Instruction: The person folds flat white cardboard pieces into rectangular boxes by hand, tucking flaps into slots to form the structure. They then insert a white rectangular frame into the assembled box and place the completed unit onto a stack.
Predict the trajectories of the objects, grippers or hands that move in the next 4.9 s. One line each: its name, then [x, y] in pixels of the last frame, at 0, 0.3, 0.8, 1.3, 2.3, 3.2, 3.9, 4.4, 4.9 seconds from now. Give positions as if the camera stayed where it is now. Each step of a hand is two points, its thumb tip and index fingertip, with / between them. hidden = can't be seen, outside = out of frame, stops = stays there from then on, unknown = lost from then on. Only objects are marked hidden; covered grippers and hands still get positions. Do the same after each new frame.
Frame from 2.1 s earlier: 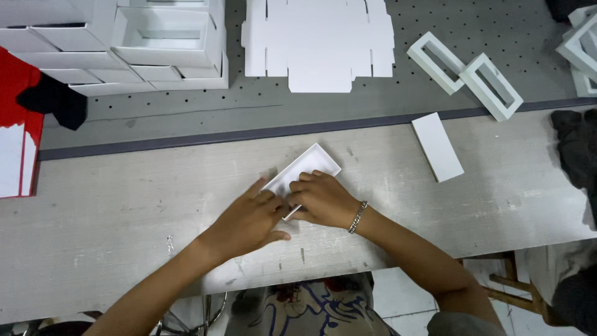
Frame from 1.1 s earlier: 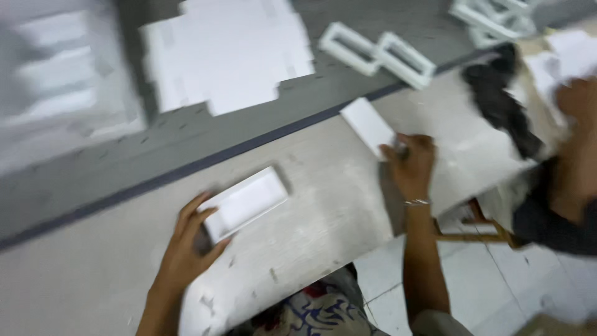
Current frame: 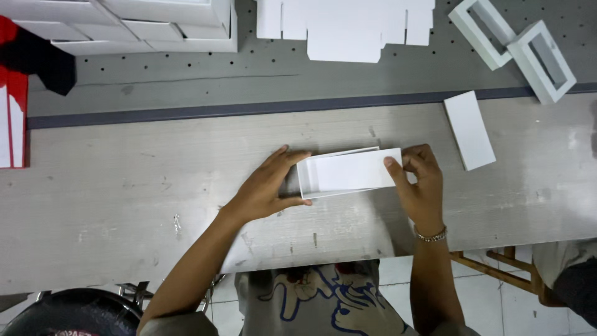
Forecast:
white cardboard box: [340, 174] [340, 173] [340, 172] [343, 170] [346, 177] [329, 158] stops
white rectangular card insert: [354, 171] [344, 171] [341, 171] [340, 170] [356, 175] [332, 163] stops
white rectangular frame: [542, 62] [542, 62] [542, 62] [542, 62] [542, 62] [536, 58] [331, 158] stops
left hand: [306, 208]/[308, 156] [306, 207]/[308, 156] [306, 208]/[310, 156] [321, 197]/[317, 187] [380, 228]/[376, 184] [296, 189]/[299, 166] [286, 189]/[288, 138] [295, 185]/[297, 141] [293, 173]/[297, 154]
right hand: [387, 158]/[404, 177] [369, 159]/[385, 176] [363, 161]/[383, 177] [362, 162]/[379, 178] [376, 183]/[380, 142] [518, 90]/[558, 77] [354, 178]/[356, 136] [348, 183]/[348, 142] [358, 172]/[353, 149]

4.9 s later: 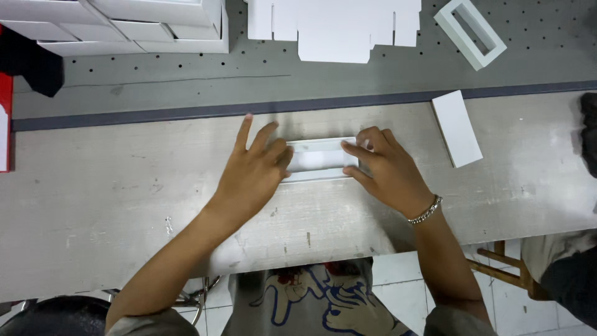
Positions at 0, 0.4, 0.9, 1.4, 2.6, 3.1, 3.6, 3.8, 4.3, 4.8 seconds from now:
white cardboard box: [319, 161] [319, 160] [322, 164] [303, 145] outside outside stops
white rectangular frame: [319, 160] [319, 160] [322, 165] [303, 145] outside outside stops
flat white cardboard box blank: [334, 22] [334, 22] [334, 22] [334, 22] [334, 22] outside outside outside [325, 151] [320, 152]
left hand: [283, 173]/[288, 154] [279, 165]/[284, 156] [332, 243]/[341, 215] [269, 146]/[269, 118] [251, 118]/[246, 139] [250, 116]/[249, 133] [244, 117]/[246, 129] [277, 180]/[246, 157] [285, 188]/[296, 180] [278, 190]/[297, 178]
right hand: [348, 171]/[343, 149] [346, 171]/[344, 152] [334, 200]/[357, 152] [341, 171]/[338, 166] outside [330, 68]/[328, 32] outside [417, 73]/[412, 69] [329, 227]/[328, 209] [358, 189]/[343, 176]

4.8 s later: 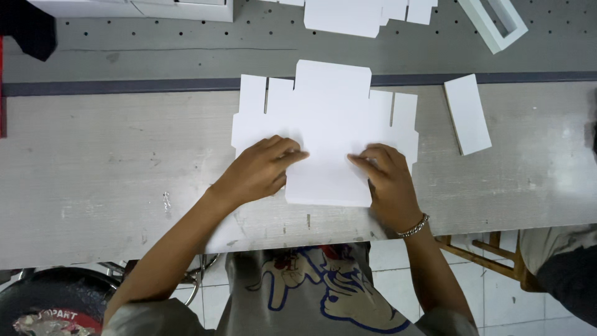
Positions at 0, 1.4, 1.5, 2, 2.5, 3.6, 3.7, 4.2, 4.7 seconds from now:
flat white cardboard box blank: [326, 133] [329, 126] [326, 125] [324, 136] [327, 134] [327, 124] [330, 126] [333, 123] [329, 115]
left hand: [281, 171]/[301, 159] [320, 154]/[289, 90] [309, 146]/[301, 111] [282, 202]/[311, 179] [307, 175]/[323, 152] [333, 248]/[325, 166] [330, 249]/[325, 166] [317, 237]/[314, 159] [307, 166]/[314, 146]
right hand: [363, 173]/[349, 159] [330, 143]/[385, 88] [350, 139]/[368, 120] [348, 208]/[337, 186] [347, 173]/[336, 153] [310, 212]/[327, 140] [310, 212]/[327, 143] [323, 219]/[344, 173] [332, 184]/[336, 152]

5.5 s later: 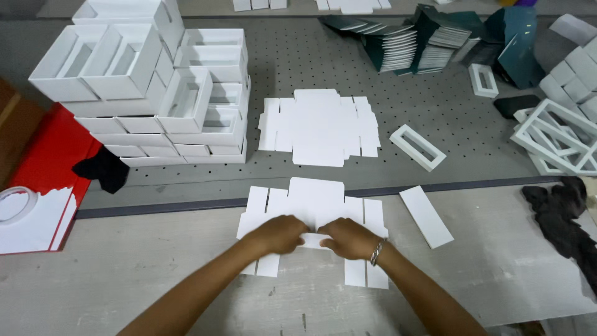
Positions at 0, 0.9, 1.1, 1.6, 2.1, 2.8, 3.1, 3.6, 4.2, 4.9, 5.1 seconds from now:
flat white cardboard box blank: [314, 226] [314, 226] [313, 226] [313, 230] [315, 227] [323, 228] [339, 201] [315, 228] [304, 252] [305, 254] [303, 249]
left hand: [302, 242]/[312, 235] [304, 240]/[311, 213] [310, 241]/[326, 214] [320, 247]/[318, 230] [300, 239]/[308, 216] [303, 277]/[301, 279] [290, 249]/[299, 220] [303, 300]/[313, 261] [280, 289]/[305, 274] [267, 285]/[282, 270] [273, 276]/[284, 270]
right hand: [321, 243]/[325, 246] [322, 241]/[320, 218] [321, 240]/[319, 208] [284, 227]/[291, 191] [314, 271]/[319, 230] [401, 217]/[388, 221] [386, 226]/[386, 230] [325, 285]/[322, 266] [345, 329]/[343, 310] [345, 283]/[327, 263] [338, 274]/[330, 267]

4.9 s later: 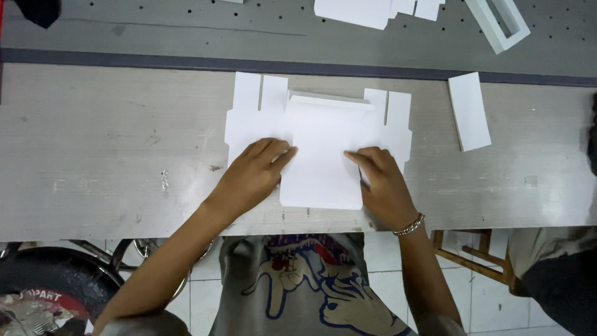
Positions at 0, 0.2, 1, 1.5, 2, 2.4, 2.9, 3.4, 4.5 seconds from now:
flat white cardboard box blank: [320, 142] [320, 135] [318, 123] [319, 122] [320, 137] [321, 138] [321, 131] [318, 134] [308, 125]
left hand: [273, 171]/[292, 156] [281, 162]/[294, 156] [331, 202]/[327, 140] [329, 208]/[333, 136] [294, 188]/[312, 185] [291, 193]/[310, 182] [305, 164]/[320, 147] [320, 245]/[322, 164] [302, 181]/[304, 150]
right hand: [361, 177]/[344, 154] [357, 168]/[348, 159] [345, 141]/[344, 108] [332, 140]/[332, 103] [353, 192]/[347, 179] [353, 195]/[333, 183] [343, 171]/[340, 125] [310, 211]/[331, 158] [327, 166]/[324, 151]

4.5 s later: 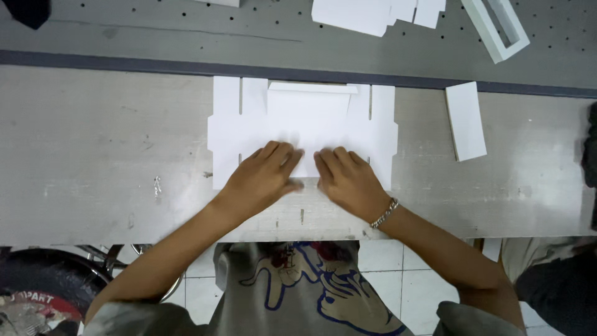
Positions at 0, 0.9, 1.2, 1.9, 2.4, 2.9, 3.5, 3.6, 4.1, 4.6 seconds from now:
flat white cardboard box blank: [303, 133] [305, 132] [307, 135] [333, 132] [311, 117] [319, 141] [395, 102] [390, 88] [345, 97] [346, 97]
left hand: [295, 189]/[298, 158] [301, 171]/[301, 141] [317, 222]/[304, 137] [303, 210]/[331, 186] [269, 185]/[283, 160] [301, 223]/[315, 211] [345, 225]/[362, 233] [330, 191]/[353, 195] [326, 197]/[322, 149] [292, 151]/[317, 137]
right hand: [321, 173]/[318, 159] [319, 148]/[315, 135] [288, 200]/[304, 134] [420, 130]/[426, 137] [345, 251]/[327, 181] [313, 246]/[309, 222] [411, 187]/[416, 199] [379, 175]/[383, 166] [364, 174]/[351, 150] [374, 176]/[360, 141]

